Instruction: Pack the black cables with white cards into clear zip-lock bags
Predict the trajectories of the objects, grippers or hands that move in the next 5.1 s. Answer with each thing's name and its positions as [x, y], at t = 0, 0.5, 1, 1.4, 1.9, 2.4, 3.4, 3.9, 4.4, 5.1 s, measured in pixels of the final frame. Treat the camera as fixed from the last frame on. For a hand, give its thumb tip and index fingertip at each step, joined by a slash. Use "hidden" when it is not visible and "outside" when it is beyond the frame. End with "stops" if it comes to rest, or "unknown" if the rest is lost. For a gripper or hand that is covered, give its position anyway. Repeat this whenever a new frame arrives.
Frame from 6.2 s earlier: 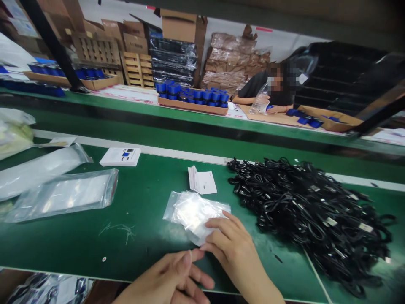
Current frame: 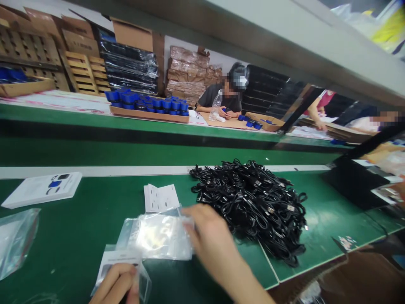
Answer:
clear zip-lock bag: hidden [125, 271] [119, 276] [125, 272] [130, 280] outside [143, 294] [137, 291] [142, 296] [133, 300]
white printed card: hidden [120, 265] [110, 271] [117, 262] [123, 272] outside outside outside outside outside
coiled black cable: hidden hidden [152, 281] [139, 290] [130, 282] outside [145, 302] [143, 303] outside outside
right hand: [190, 221]/[183, 212] [211, 188]/[205, 175] [168, 281]/[160, 281] [152, 293]/[144, 293] [151, 288]/outside outside [155, 270]/[150, 282] [143, 284]/[134, 295] [156, 262]/[155, 275] [153, 267]/[154, 287]

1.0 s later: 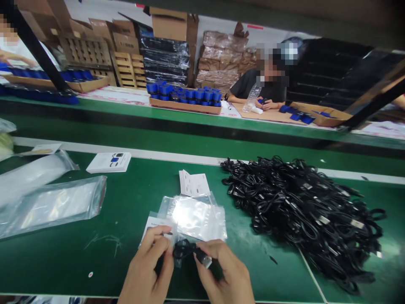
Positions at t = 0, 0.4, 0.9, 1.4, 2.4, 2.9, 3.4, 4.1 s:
clear zip-lock bag: [161, 239] [166, 237] [171, 245] [173, 273] [183, 259] [178, 255] [183, 260] [176, 260]
white printed card: [155, 233] [161, 227] [165, 237] [164, 267] [184, 268] [183, 267] [183, 267] [176, 268]
coiled black cable: [189, 251] [179, 255] [171, 246] [166, 279] [184, 265] [184, 266] [183, 267] [175, 267]
left hand: [167, 247]/[172, 253] [169, 258]/[175, 264] [174, 267]/[184, 278] [184, 296]/[180, 247] [180, 242]/[183, 244] [175, 245]/[178, 253] [171, 238]/[175, 240] [167, 239]/[169, 257]
right hand: [202, 256]/[196, 254] [189, 261]/[183, 258] [189, 257]/[184, 270] [182, 270]/[181, 296] [193, 242]/[188, 251] [183, 251]/[174, 257] [194, 236]/[192, 247] [192, 239]/[191, 256]

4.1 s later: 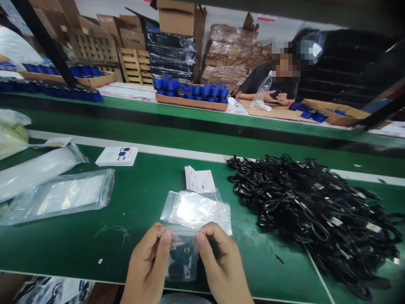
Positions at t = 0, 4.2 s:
right hand: [198, 233]/[197, 250] [193, 253]/[195, 269]

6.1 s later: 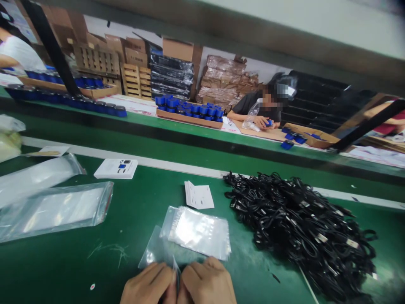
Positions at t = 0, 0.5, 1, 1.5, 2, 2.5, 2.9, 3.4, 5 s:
clear zip-lock bag: [159, 256] [157, 268] [154, 254] [161, 243] [146, 221] [144, 206] [145, 204] [171, 228] [174, 262]
white printed card: hidden hidden hidden [197, 195] [200, 206] [161, 277] [166, 270] [182, 278] [169, 255]
right hand: [190, 270]/[188, 292] [184, 279]/outside [187, 254]/[189, 265] [185, 190]/[194, 184] [202, 202]/[200, 213] [161, 270]/[168, 245] [152, 279]/[152, 291] [186, 276]/[179, 268] [280, 214]/[273, 208]

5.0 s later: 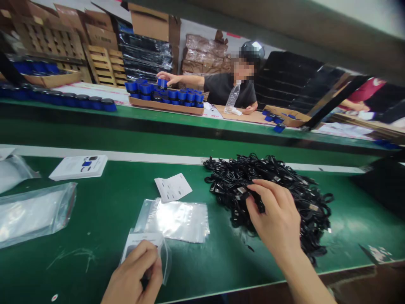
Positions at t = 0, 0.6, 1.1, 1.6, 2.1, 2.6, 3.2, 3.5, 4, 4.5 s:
clear zip-lock bag: [147, 255] [145, 254] [145, 247] [151, 255] [154, 279] [154, 276] [155, 276] [160, 275] [162, 270] [165, 281]
white printed card: [142, 249] [140, 249] [138, 241] [144, 248] [147, 278] hidden hidden hidden hidden hidden
coiled black cable: [254, 199] [178, 259] [167, 257] [154, 258] [149, 278] [151, 280] [154, 281] [159, 283] [162, 286] [164, 289]
left hand: [160, 257]/[158, 277] [155, 259]/[161, 267] [149, 270]/[159, 272] [153, 282]/[161, 298] [160, 288]/[158, 270] [157, 253]/[147, 272] [148, 251]/[146, 267] [154, 250]/[155, 263] [155, 263]/[157, 265] [164, 258]/[165, 270]
right hand: [250, 192]/[244, 187] [181, 261]/[181, 263] [174, 261]/[171, 275] [172, 258]/[173, 253] [170, 272]/[171, 288] [178, 255]/[180, 266] [177, 250]/[179, 265] [169, 256]/[165, 262] [161, 270]/[149, 281] [171, 254]/[173, 271]

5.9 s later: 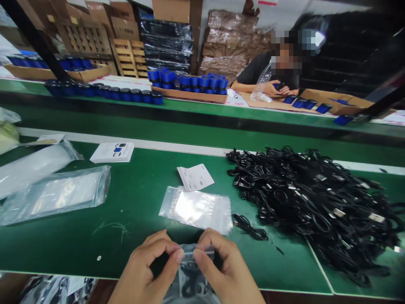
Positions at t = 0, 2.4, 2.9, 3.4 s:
clear zip-lock bag: hidden [159, 242] [157, 245] [163, 233]
left hand: [180, 250]/[180, 263] [169, 236]/[179, 227] [163, 239]/[169, 227] [172, 254]/[175, 238]
right hand: [195, 249]/[200, 263] [178, 271]/[181, 244] [180, 247]/[176, 261] unknown

